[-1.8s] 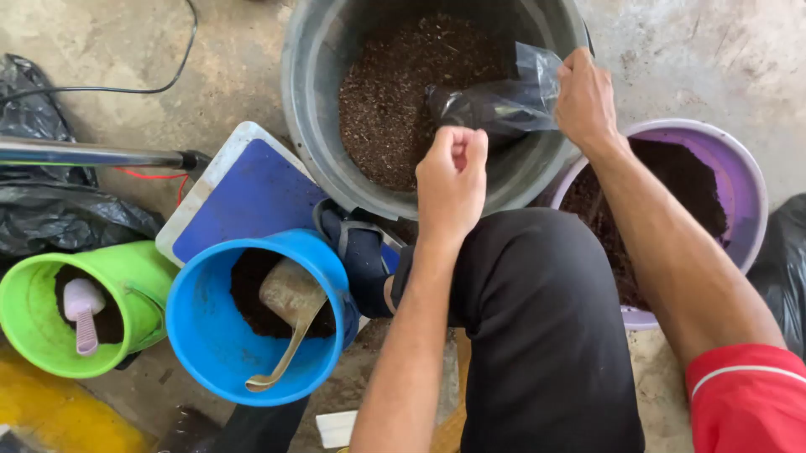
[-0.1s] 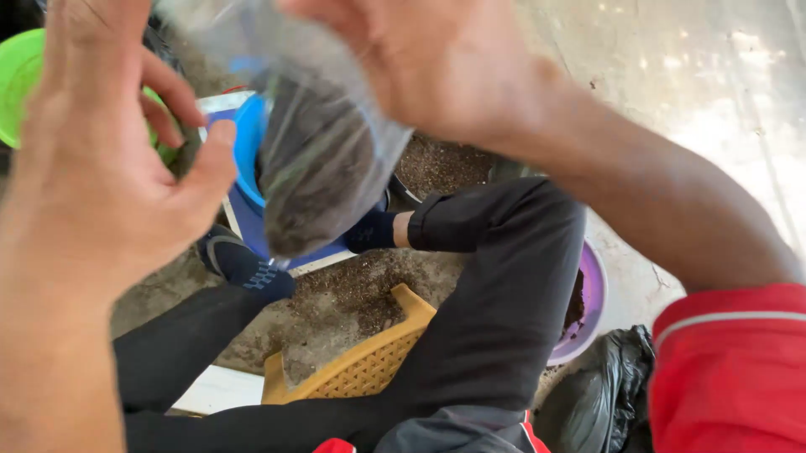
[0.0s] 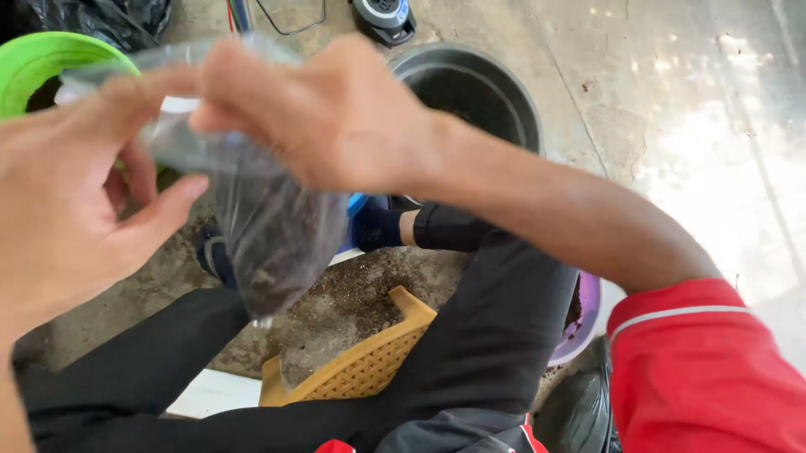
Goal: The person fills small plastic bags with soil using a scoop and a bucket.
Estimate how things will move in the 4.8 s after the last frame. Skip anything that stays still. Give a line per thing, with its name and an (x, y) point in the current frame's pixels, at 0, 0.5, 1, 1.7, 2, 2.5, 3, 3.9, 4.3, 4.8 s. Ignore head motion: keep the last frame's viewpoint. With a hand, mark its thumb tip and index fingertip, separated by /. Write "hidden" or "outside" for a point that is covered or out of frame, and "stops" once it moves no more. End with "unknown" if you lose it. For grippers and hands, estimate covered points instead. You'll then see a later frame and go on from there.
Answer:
clear plastic bag with soil: (264, 201) (175, 271) (174, 218) (160, 165) (174, 184) (186, 196) (185, 198) (188, 205) (163, 203) (191, 209)
blue plastic bucket: (356, 204) (356, 204) (256, 152) (299, 155) (295, 196) (282, 158) stops
left hand: (178, 168)/(175, 88) (88, 284)/(103, 278) (134, 260)/(140, 259) (111, 201)/(122, 194) (158, 240)/(168, 231) (170, 258)/(179, 245) (188, 255)/(167, 237) (134, 199)/(128, 213) (132, 202)/(130, 215) (139, 208)/(138, 218)
right hand: (234, 130)/(208, 103) (156, 272)/(165, 239) (322, 176)/(344, 165) (370, 156)/(374, 116) (331, 157)/(304, 126) (304, 133)/(299, 102) (225, 204)/(238, 192) (237, 170)/(248, 166) (197, 198)/(182, 167) (237, 241)/(228, 237)

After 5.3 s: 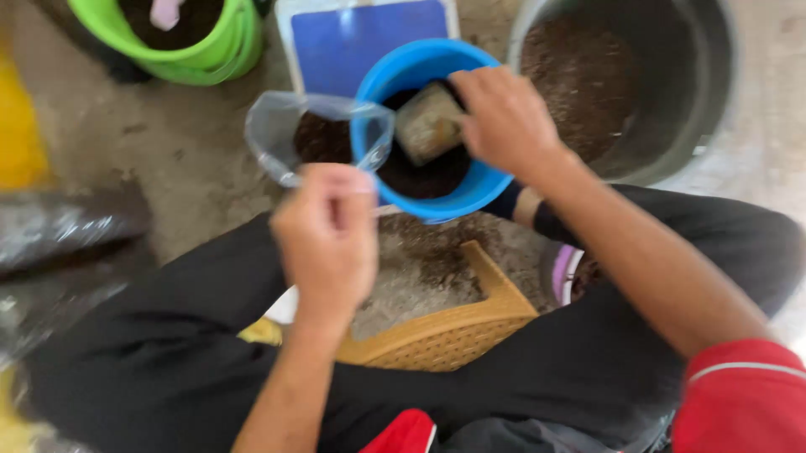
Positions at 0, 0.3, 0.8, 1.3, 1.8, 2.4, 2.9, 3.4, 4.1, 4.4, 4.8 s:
clear plastic bag with soil: (319, 136) (319, 136) (319, 136) (325, 131) (334, 132) (322, 131) (329, 128) (308, 131) (298, 130) stops
worn yellowish handled scoop: (428, 123) (439, 102) (437, 109) (453, 105) (460, 99) (467, 120) (498, 101) (471, 22) (367, 17) (358, 31) (334, 56)
left hand: (361, 173)/(358, 184) (447, 218)/(431, 233) (289, 168)/(266, 163) (303, 121)/(263, 142) (280, 132)/(272, 142) (301, 149)/(263, 135) (316, 163)/(297, 141) (325, 161)/(257, 120) stops
right hand: (464, 117)/(455, 81) (474, 155)/(475, 107) (498, 137)/(490, 124) (503, 150)/(511, 145) (488, 120)/(490, 111) (505, 121)/(513, 120) (542, 130)/(539, 141) (542, 68)/(524, 77) (447, 64)/(430, 16) (439, 68)/(425, 19) (422, 95)/(404, 41)

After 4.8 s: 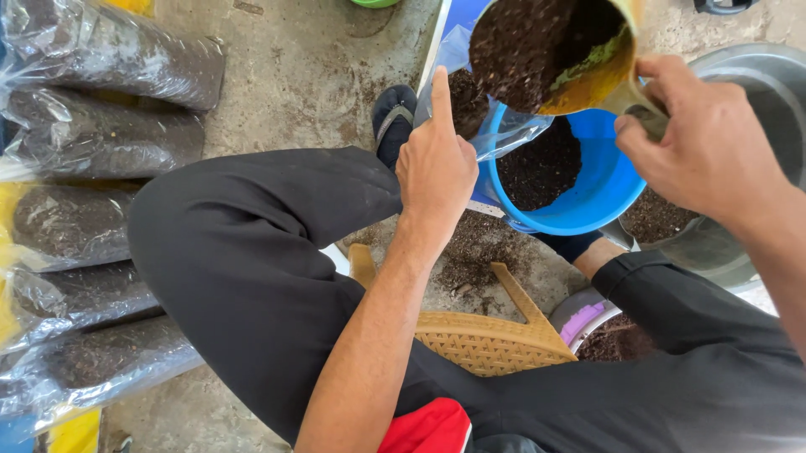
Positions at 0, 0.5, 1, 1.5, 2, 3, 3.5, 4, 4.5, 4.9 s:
clear plastic bag with soil: (474, 101) (483, 102) (484, 107) (485, 117) (484, 124) (484, 131) (479, 92) (491, 104) (502, 106) (514, 105)
worn yellowish handled scoop: (554, 48) (542, 48) (543, 49) (526, 60) (524, 71) (524, 73) (579, 44) (677, 108) (568, 132) (563, 128)
left hand: (456, 137)/(431, 65) (456, 131)/(432, 60) (457, 131)/(434, 59) (462, 132)/(430, 68) (459, 132)/(428, 70) (459, 128)/(429, 65) (459, 126)/(432, 62) (459, 127)/(436, 68) (461, 127)/(442, 65) (501, 135)/(452, 75)
right hand: (622, 123)/(638, 68) (605, 122)/(624, 67) (597, 129)/(614, 81) (580, 137)/(592, 87) (581, 144)/(589, 96) (586, 137)/(589, 98) (610, 137)/(633, 93) (672, 188)/(692, 169) (596, 181)/(597, 164) (592, 177)/(595, 162)

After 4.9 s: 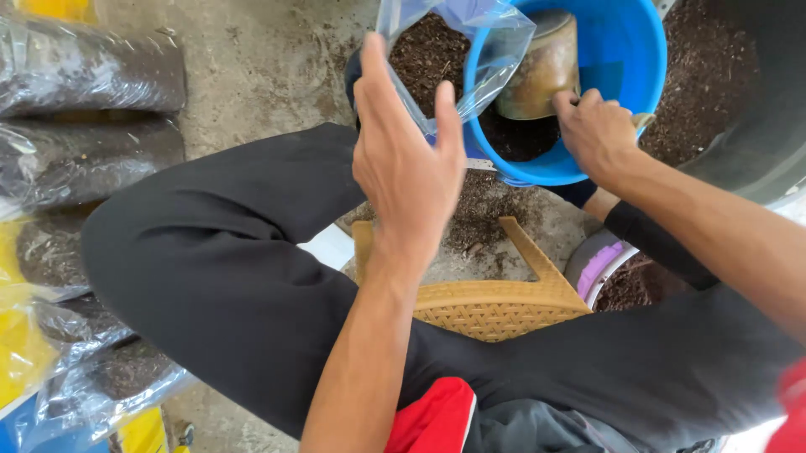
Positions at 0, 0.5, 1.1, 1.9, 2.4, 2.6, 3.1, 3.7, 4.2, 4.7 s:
clear plastic bag with soil: (447, 60) (456, 63) (456, 63) (456, 63) (456, 63) (456, 63) (456, 63) (432, 66) (434, 70) (434, 62)
blue plastic bucket: (564, 86) (572, 88) (578, 78) (572, 75) (571, 80) (569, 91) (547, 90) stops
worn yellowish handled scoop: (538, 67) (564, 98) (534, 69) (514, 81) (519, 90) (528, 112) (524, 119) (570, 102) (601, 87) (631, 31)
left hand: (447, 95)/(373, 38) (503, 117)/(483, 113) (498, 130)/(483, 119) (496, 128)/(478, 119) (502, 126)/(480, 118) (499, 127)/(477, 120) (450, 153)/(429, 161) (411, 105)/(390, 81) (405, 124)/(366, 48) (411, 125)/(379, 53)
right hand: (576, 115)/(578, 98) (535, 136)/(545, 127) (484, 128)/(486, 124) (548, 122)/(545, 95) (527, 136)/(549, 124) (538, 132)/(566, 128) (562, 113)/(578, 130) (616, 124)/(604, 152) (639, 125)/(626, 150) (684, 86)/(652, 115)

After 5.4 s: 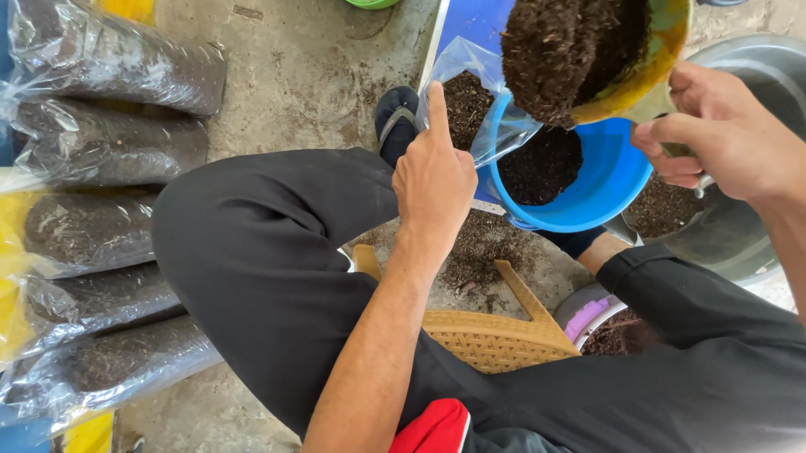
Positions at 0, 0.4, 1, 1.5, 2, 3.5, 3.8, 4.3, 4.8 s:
clear plastic bag with soil: (474, 103) (472, 106) (471, 108) (470, 110) (475, 113) (480, 113) (478, 118) stops
worn yellowish handled scoop: (598, 50) (562, 50) (533, 57) (523, 56) (521, 56) (511, 66) (507, 72) (511, 74) (516, 71)
left hand: (455, 151)/(428, 80) (456, 151)/(419, 83) (459, 148)/(419, 80) (461, 150)/(418, 81) (462, 150)/(422, 78) (465, 146)/(420, 78) stops
right hand: (640, 134)/(633, 104) (620, 129)/(605, 91) (601, 121)/(624, 93) (590, 127)/(609, 85) (583, 131)/(604, 104) (573, 127)/(593, 106) (573, 130)/(591, 111) (575, 138)/(590, 114) (583, 130)/(600, 111)

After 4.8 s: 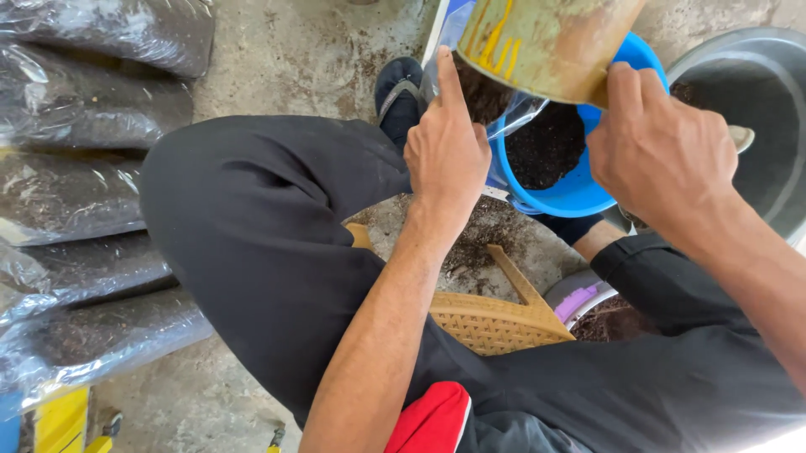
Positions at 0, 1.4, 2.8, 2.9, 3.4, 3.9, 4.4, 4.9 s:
clear plastic bag with soil: (486, 101) (493, 76) (489, 77) (487, 73) (494, 73) (496, 68) (495, 74) (491, 88)
worn yellowish handled scoop: (548, 44) (644, 29) (546, 127) stops
left hand: (476, 124)/(432, 47) (470, 125)/(431, 53) (471, 122)/(433, 49) (470, 124)/(433, 49) (471, 120)/(441, 36) (452, 87)/(438, 107) (429, 64)/(452, 81) (427, 74)/(442, 86)
right hand: (604, 117)/(624, 96) (665, 139)/(695, 110) (524, 97)/(532, 84) (527, 92)/(534, 79) (538, 51)/outside outside outside/(557, 3) (557, 28)/(561, 30)

